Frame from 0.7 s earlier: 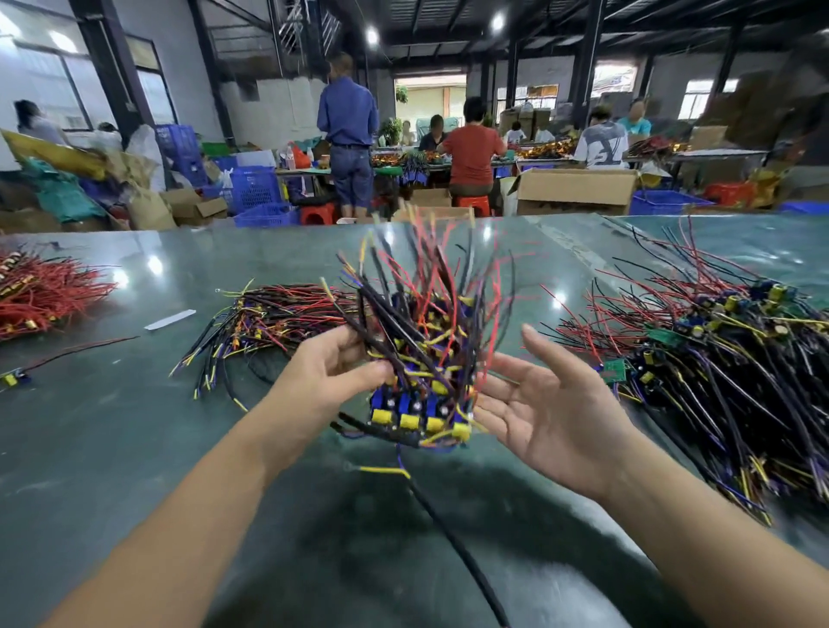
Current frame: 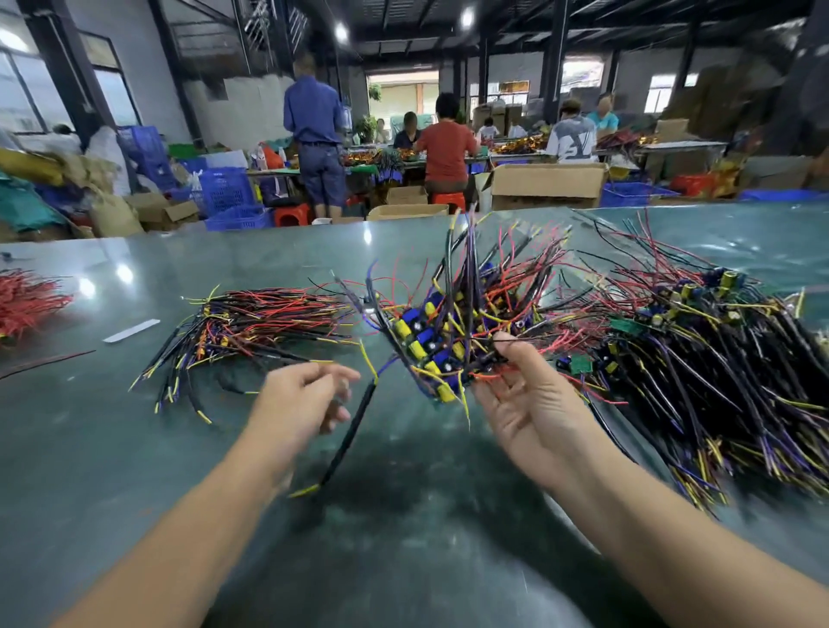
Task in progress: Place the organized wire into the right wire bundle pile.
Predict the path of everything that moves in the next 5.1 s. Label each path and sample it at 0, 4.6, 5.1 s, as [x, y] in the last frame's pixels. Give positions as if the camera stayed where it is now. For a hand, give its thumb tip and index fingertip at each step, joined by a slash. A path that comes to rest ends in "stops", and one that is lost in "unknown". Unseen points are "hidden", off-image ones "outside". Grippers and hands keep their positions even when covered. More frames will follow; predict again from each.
large panel of wired circuit boards: [453, 334] [315, 369] [276, 356]
left hand: [338, 382]/[359, 380] [282, 330]/[315, 347] unknown

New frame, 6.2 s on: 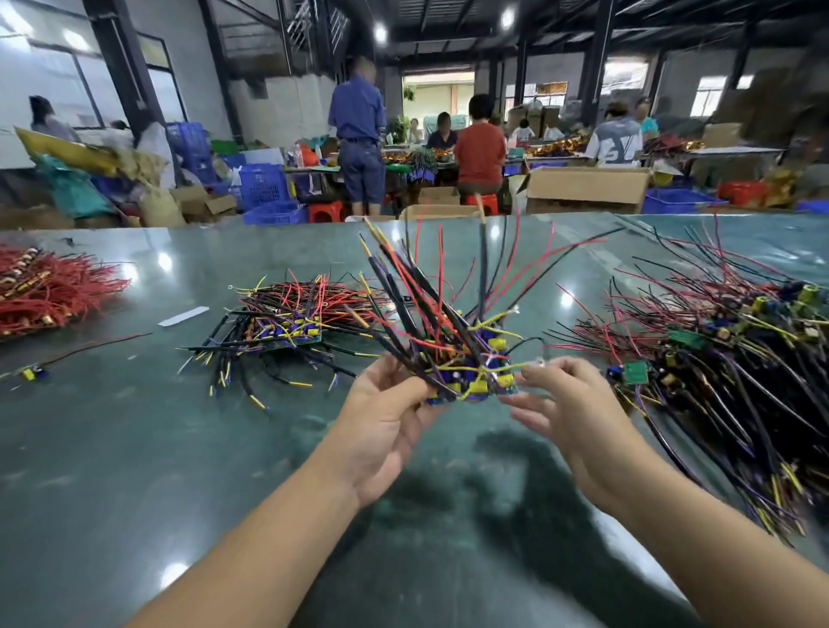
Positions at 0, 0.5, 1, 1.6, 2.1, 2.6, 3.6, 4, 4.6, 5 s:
small panel of wired circuit boards: [460, 363] [469, 382] [478, 392] [449, 390] [313, 371] stops
wired circuit board piece: hidden hidden hidden hidden hidden hidden [463, 389] [468, 405] [468, 409] [466, 412]
left hand: [444, 386]/[441, 356] [461, 406]/[450, 361] [471, 406]/[457, 370] [459, 409]/[459, 373] [311, 351]/[295, 389] [476, 404]/[481, 378] unknown
right hand: [517, 371]/[531, 372] [518, 374]/[488, 360] [509, 383]/[501, 384] [546, 368]/[509, 362] [510, 394]/[498, 371] [498, 405]/[465, 376] [496, 403]/[479, 405] [492, 418]/[483, 417] [499, 423]/[482, 425] [490, 423]/[473, 426]

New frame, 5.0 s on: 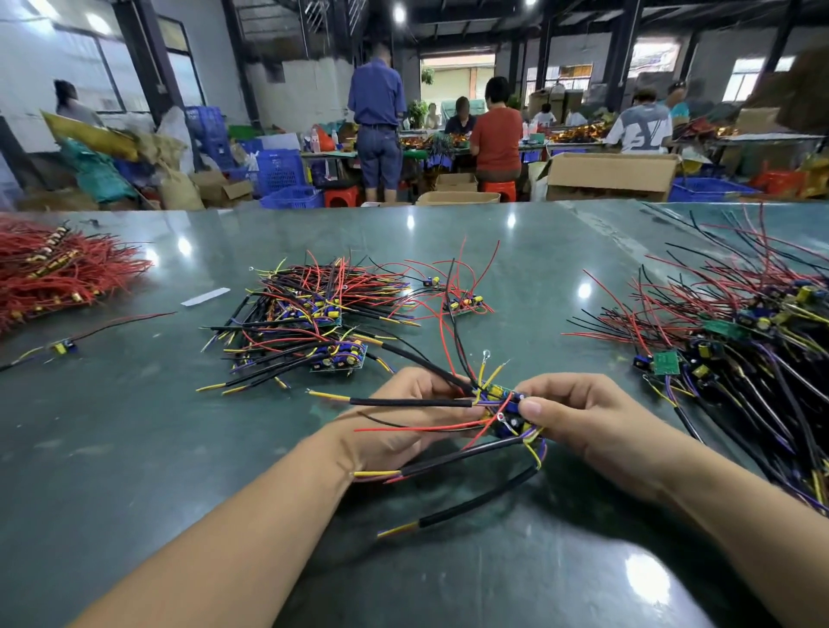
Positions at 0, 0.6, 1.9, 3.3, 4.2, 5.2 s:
wired circuit board piece: [492, 395] [497, 393] [466, 372] [320, 337] stops
single circuit board with wires: hidden hidden hidden [497, 388] [538, 372] [499, 434]
single circuit board with wires: hidden hidden hidden [473, 390] [374, 349] [374, 363]
left hand: [487, 416]/[504, 405] [497, 415]/[502, 402] [466, 386]/[481, 379] [493, 406]/[506, 380] [359, 341]/[371, 351] [479, 386]/[474, 400]
right hand: [517, 407]/[499, 410] [519, 411]/[501, 415] [534, 387]/[519, 394] [492, 393]/[488, 385] [538, 361]/[532, 362] [472, 425]/[477, 421]

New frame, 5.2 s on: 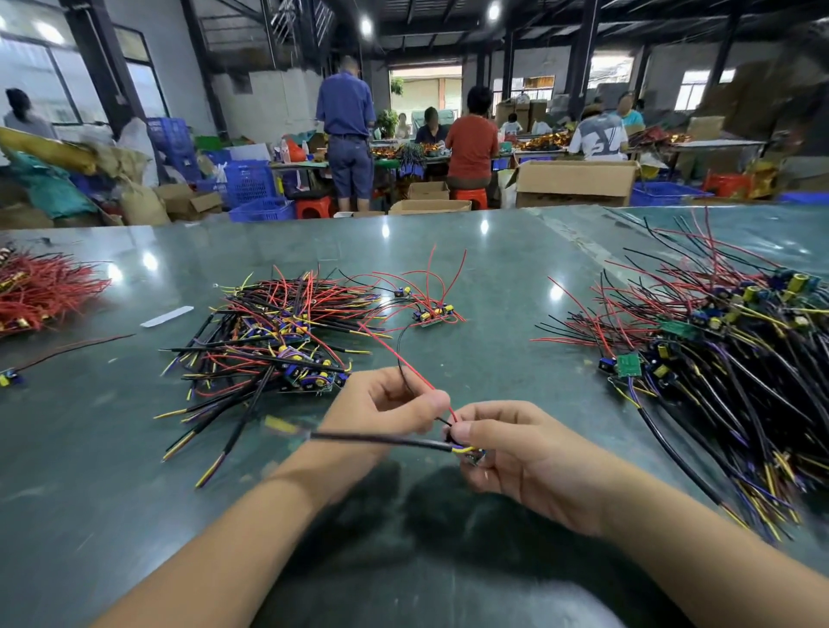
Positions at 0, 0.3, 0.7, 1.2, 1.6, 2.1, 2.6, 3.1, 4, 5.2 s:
single circuit board with wires: [466, 449] [452, 462] [451, 458] [455, 460] [450, 469] [459, 455] [456, 409] [438, 388] [432, 383] [431, 404]
left hand: [446, 401]/[441, 416] [444, 395]/[428, 453] [389, 357]/[409, 373] [356, 332]/[386, 358] [358, 346]/[383, 372] [343, 336]/[375, 356] [448, 395]/[463, 398] [426, 371]/[440, 380] [429, 373]/[446, 370] [450, 394]/[460, 401]
right hand: [439, 442]/[444, 437] [434, 454]/[434, 457] [437, 458]/[434, 460] [445, 465]/[433, 468] [445, 476]/[430, 475] [453, 460]/[436, 462] [462, 400]/[465, 361] [478, 375]/[470, 377] [481, 390]/[484, 382] [479, 404]/[483, 380]

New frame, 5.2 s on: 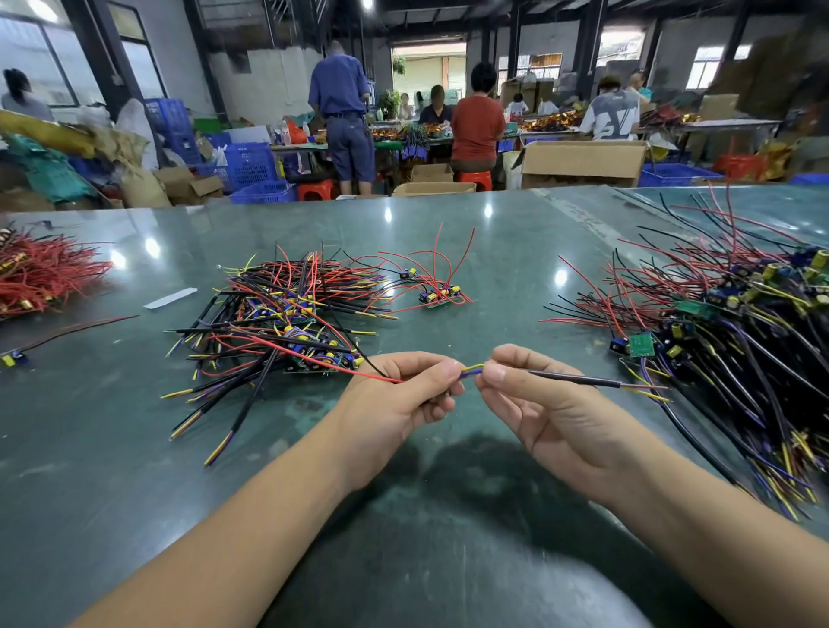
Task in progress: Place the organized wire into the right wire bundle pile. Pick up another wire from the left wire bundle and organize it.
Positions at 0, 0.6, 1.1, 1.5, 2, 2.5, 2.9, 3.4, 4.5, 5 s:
single circuit board with wires: [440, 381] [429, 379] [427, 381] [392, 361] [403, 371] [450, 383] [452, 375] [700, 345] [677, 349] [677, 349]
single circuit board with wires: [346, 361] [346, 361] [346, 361] [346, 361] [346, 361] [346, 361] [346, 361] [346, 361] [464, 386] [474, 372]
left hand: [460, 370]/[470, 378] [447, 366]/[455, 370] [445, 365]/[452, 366] [405, 341]/[415, 347] [415, 347]/[431, 351] [404, 329]/[442, 385] [381, 308]/[388, 397] [323, 297]/[344, 356] [442, 380]/[455, 358] [466, 354]/[468, 400]
right hand: [490, 380]/[494, 357] [492, 365]/[492, 367] [485, 373]/[474, 358] [572, 312]/[518, 327] [568, 317]/[563, 330] [475, 378]/[494, 408] [475, 375]/[491, 407] [697, 312]/[724, 329] [449, 403]/[438, 372] [489, 371]/[494, 374]

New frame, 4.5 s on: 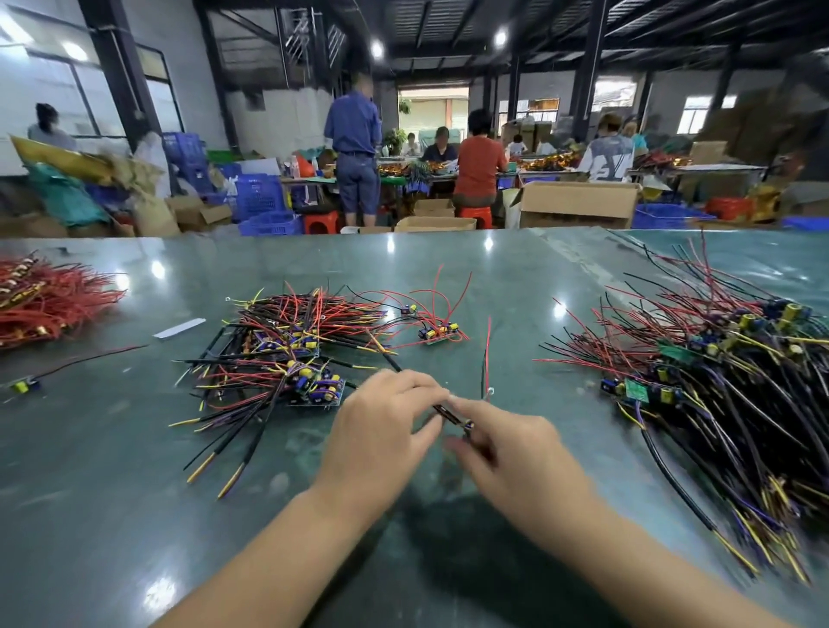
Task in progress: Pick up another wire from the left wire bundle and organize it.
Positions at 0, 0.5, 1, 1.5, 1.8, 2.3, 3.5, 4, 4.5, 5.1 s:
single circuit board with wires: [460, 425] [469, 412] [431, 411] [441, 382] [446, 388] [435, 408] [428, 422] [433, 423] [414, 405] [418, 414]
left hand: [438, 420]/[451, 399] [461, 396]/[462, 440] [414, 379]/[444, 411] [340, 350]/[381, 359] [315, 350]/[355, 352] [448, 409]/[456, 403] [443, 411]/[448, 422] [456, 400]/[461, 394] [424, 389]/[429, 386] [431, 389]/[433, 386]
right hand: [444, 442]/[434, 412] [483, 413]/[487, 416] [471, 416]/[477, 424] [507, 384]/[502, 392] [512, 386]/[507, 391] [482, 414]/[484, 416] [462, 439]/[468, 446] [502, 423]/[486, 414] [547, 375]/[513, 386] [566, 358]/[538, 364]

